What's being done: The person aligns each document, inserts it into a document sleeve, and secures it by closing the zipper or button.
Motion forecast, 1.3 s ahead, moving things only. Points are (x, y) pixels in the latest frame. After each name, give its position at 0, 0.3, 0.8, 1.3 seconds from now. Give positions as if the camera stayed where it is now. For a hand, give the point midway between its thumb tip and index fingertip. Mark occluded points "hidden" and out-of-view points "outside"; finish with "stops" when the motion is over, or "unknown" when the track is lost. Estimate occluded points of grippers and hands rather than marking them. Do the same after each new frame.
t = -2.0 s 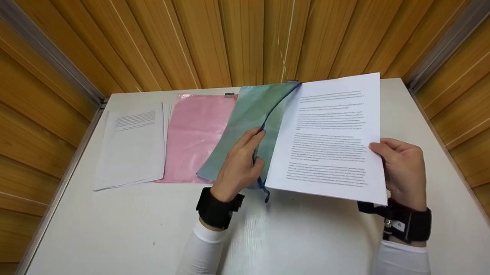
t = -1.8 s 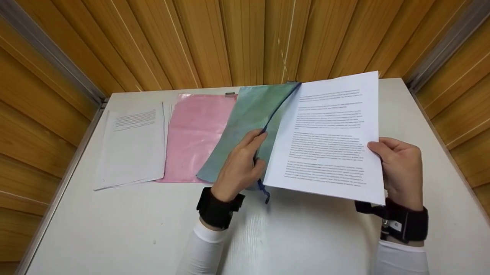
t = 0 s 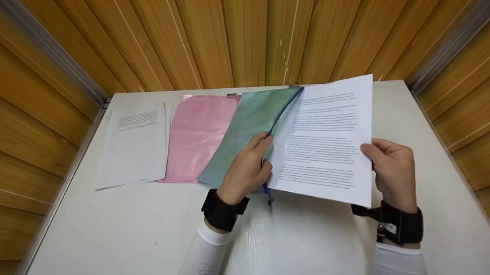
printed white paper document: hidden (316, 141) (311, 140) (306, 140)

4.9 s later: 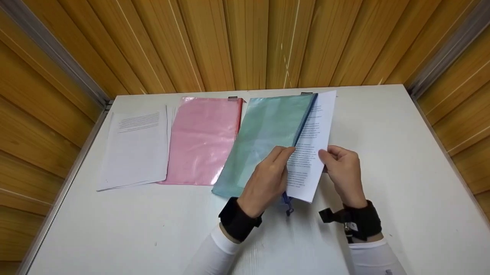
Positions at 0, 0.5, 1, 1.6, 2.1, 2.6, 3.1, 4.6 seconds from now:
green zipper pouch with blue trim: (267, 142) (270, 144) (274, 145) (279, 147) (283, 152) stops
printed white paper document: (291, 146) (289, 147) (288, 148) (286, 149) (286, 154) (285, 156) (287, 158) (297, 169)
left hand: (295, 158) (297, 161) (301, 164) (304, 167) (310, 170) (311, 172) (305, 166) (300, 166)
right hand: (324, 151) (321, 152) (318, 154) (317, 162) (317, 166) (313, 167) (311, 165) (343, 151)

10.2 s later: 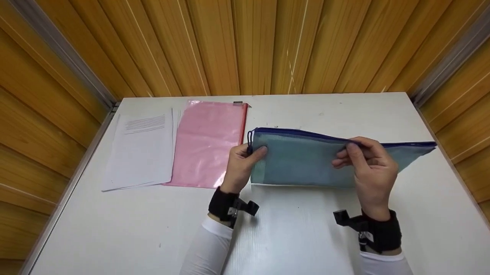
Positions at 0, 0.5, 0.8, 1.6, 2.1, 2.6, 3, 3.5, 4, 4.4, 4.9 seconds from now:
right hand: (353, 146) (352, 148) (350, 148) (271, 154) (251, 145) (257, 143) (263, 137) (269, 133) (268, 137) (277, 122) (264, 137)

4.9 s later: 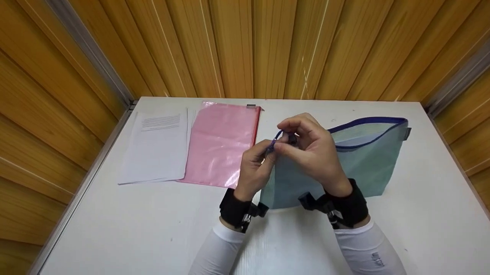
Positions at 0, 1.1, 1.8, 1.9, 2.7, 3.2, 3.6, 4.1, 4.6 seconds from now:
right hand: (282, 138) (286, 145) (290, 146) (291, 146) (295, 148) (298, 152) (302, 152) (305, 153) (309, 154)

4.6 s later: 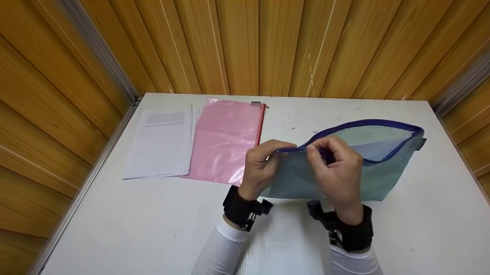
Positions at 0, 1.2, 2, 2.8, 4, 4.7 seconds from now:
left hand: (295, 151) (280, 147) (292, 152) (278, 146) unknown

